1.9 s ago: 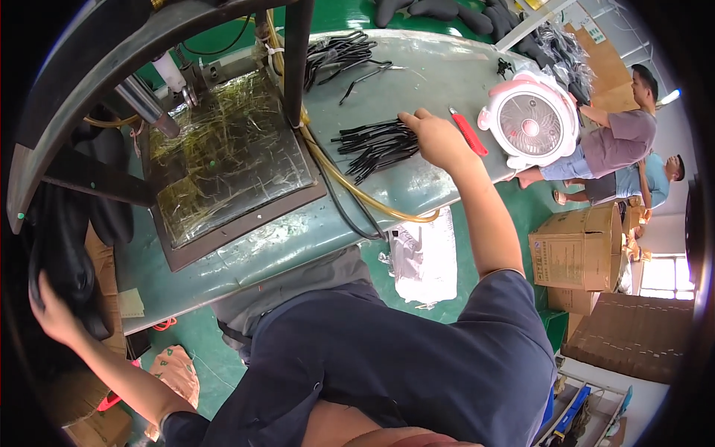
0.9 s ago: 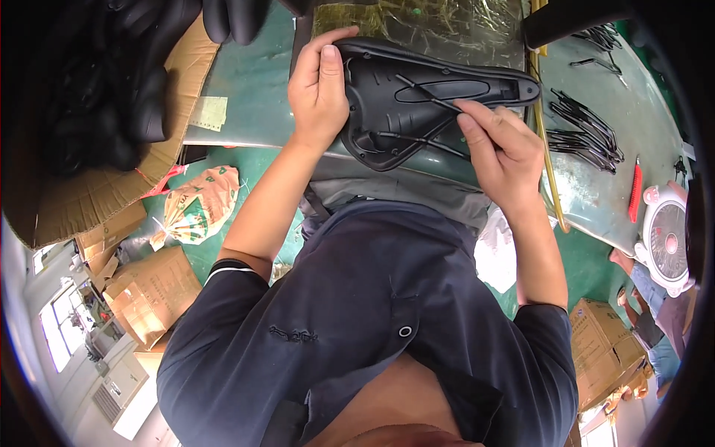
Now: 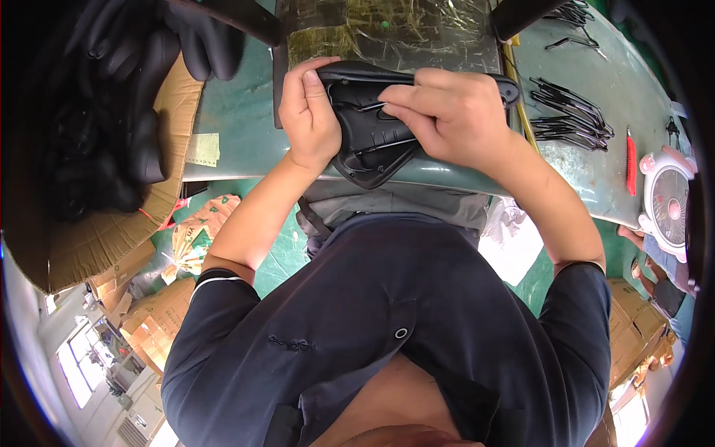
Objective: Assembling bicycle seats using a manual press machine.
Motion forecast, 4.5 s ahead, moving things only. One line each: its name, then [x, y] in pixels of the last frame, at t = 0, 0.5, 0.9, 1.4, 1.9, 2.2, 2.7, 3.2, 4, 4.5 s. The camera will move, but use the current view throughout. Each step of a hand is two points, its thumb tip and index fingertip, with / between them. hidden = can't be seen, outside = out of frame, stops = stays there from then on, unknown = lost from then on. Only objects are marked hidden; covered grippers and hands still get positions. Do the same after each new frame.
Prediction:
black bicycle saddle: [391, 117] [391, 61] [380, 16] [387, 33] [607, 137] hidden hidden hidden hidden hidden
black bicycle saddle with green sticker: hidden hidden hidden hidden hidden hidden [174, 68] [320, 98] [396, 109] [389, 120]
black metal saddle rail: [391, 123] [393, 46] outside [384, 13] [589, 91] hidden hidden hidden hidden hidden
black metal saddle rail: hidden hidden hidden hidden hidden hidden hidden [607, 117] [404, 130] [388, 133]
left hand: [309, 73]/[325, 61] [376, 76]/[355, 70] [365, 19]/[350, 29] [376, 20]/outside [356, 60]/[358, 39] [234, 34]/[194, 33] [176, 93]/[194, 76] [316, 112]/[294, 73] [315, 61]/[327, 52] [312, 61]/[334, 55]
right hand: [395, 109]/[391, 99] [399, 83]/[438, 27] [398, 26]/outside [402, 13]/outside [530, 106]/[553, 92] unknown

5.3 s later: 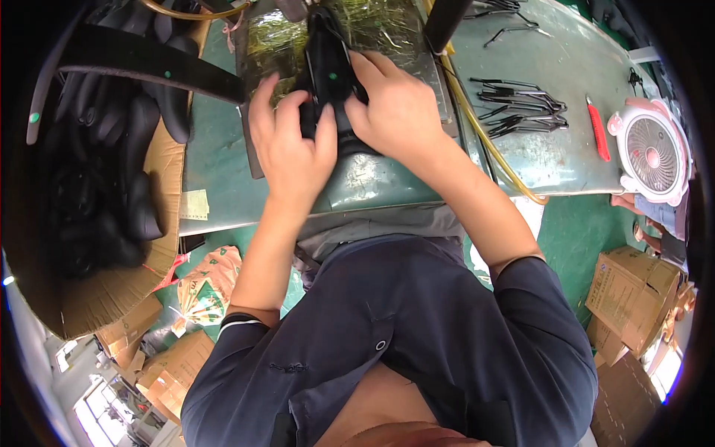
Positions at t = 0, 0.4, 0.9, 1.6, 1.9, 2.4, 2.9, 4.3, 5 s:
black bicycle saddle with green sticker: [331, 87] [320, 61] [351, 81] hidden hidden hidden hidden hidden hidden
black bicycle saddle with green sticker: hidden hidden hidden hidden [155, 134] [270, 138] [340, 146] [333, 110] [324, 75]
black metal saddle rail: [328, 73] [316, 44] [349, 64] hidden hidden hidden hidden hidden hidden
black metal saddle rail: hidden hidden hidden hidden hidden [522, 88] [432, 129] [335, 105] [320, 54]
left hand: [327, 109]/[303, 97] [312, 68]/[296, 72] [307, 89]/[293, 64] [190, 111]/[157, 117] [161, 144]/[164, 141] [280, 177]/[296, 160] [324, 127]/[311, 108] [318, 125]/[272, 106] [315, 77]/[305, 89]
right hand: [346, 97]/[356, 56] [320, 60]/[345, 22] [405, 78]/[404, 30] [506, 7]/[529, 7] [554, 118]/[540, 84] [549, 113]/[544, 87] [438, 167]/[442, 112] [333, 96]/[341, 35] [339, 70]/[339, 27]

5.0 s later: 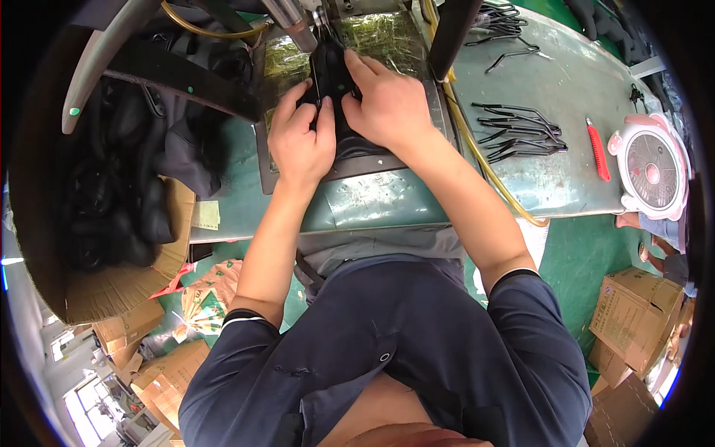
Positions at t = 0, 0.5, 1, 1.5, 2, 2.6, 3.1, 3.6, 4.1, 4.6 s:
black bicycle saddle with green sticker: [335, 98] [340, 97] [496, 159] hidden hidden hidden hidden hidden hidden hidden
black bicycle saddle with green sticker: [188, 154] [188, 154] [188, 154] [186, 146] [164, 220] [332, 164] [355, 171] [361, 168] [357, 174] [350, 142]
black metal saddle rail: [332, 78] [336, 81] [488, 110] hidden hidden hidden hidden hidden hidden hidden
black metal saddle rail: hidden hidden hidden hidden hidden hidden [547, 118] [360, 181] [340, 184] [344, 132]
left hand: [327, 100]/[317, 110] [332, 95]/[306, 82] [353, 135]/[355, 124] [199, 155]/[161, 155] [154, 269]/[153, 243] [288, 155]/[258, 128] [312, 150]/[296, 126] [277, 135]/[296, 125] [282, 131]/[301, 124] [321, 139]/[306, 121]
right hand: [349, 94]/[350, 53] [351, 72]/[380, 40] [463, 120]/[467, 95] [535, 73]/[532, 50] [556, 135]/[540, 103] [552, 159]/[547, 137] [550, 146]/[560, 125] [370, 179]/[366, 160] [348, 173]/[341, 163] [339, 120]/[358, 77]

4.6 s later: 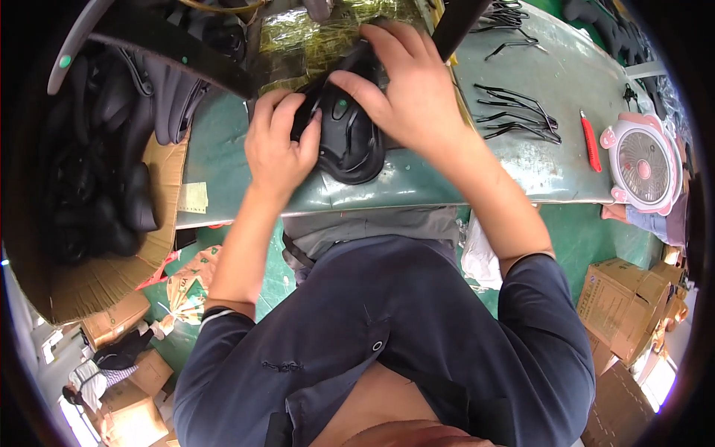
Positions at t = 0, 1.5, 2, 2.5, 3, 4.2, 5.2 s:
black bicycle saddle with green sticker: [346, 121] [542, 75] hidden hidden hidden hidden hidden
black bicycle saddle: hidden [154, 111] [177, 95] [224, 171] [289, 163] [331, 149] [337, 60]
black metal saddle rail: [344, 110] [501, 78] hidden hidden hidden hidden hidden
black metal saddle rail: hidden hidden hidden [519, 102] [521, 95] [340, 163] [330, 46]
left hand: [318, 116]/[304, 98] [265, 108]/[267, 103] [183, 119]/[168, 119] [306, 175]/[310, 168] [294, 140]/[273, 120] [274, 122]/[288, 111] [323, 59]/[312, 65]
right hand: [340, 96]/[362, 54] [504, 91]/[512, 82] [536, 89]/[529, 58] [557, 130]/[545, 97] [520, 147]/[529, 100] [355, 151]/[345, 140] [351, 57]/[350, 23]

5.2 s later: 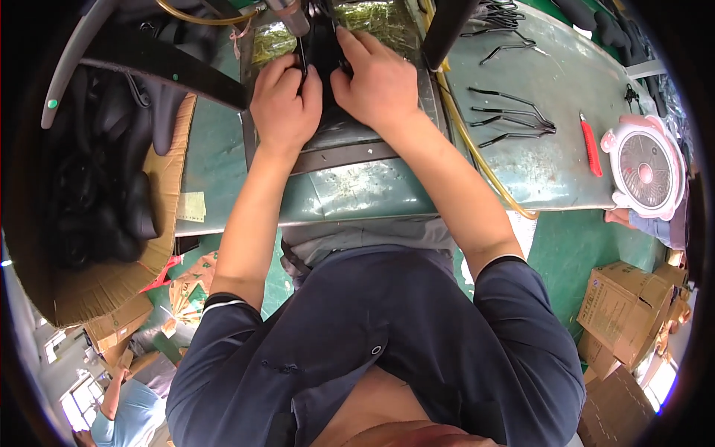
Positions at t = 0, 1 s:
black bicycle saddle: [323, 76] [543, 99]
left hand: [314, 72]/[303, 79] [253, 134]/[249, 121]
right hand: [342, 69]/[341, 34] [483, 116]/[491, 103]

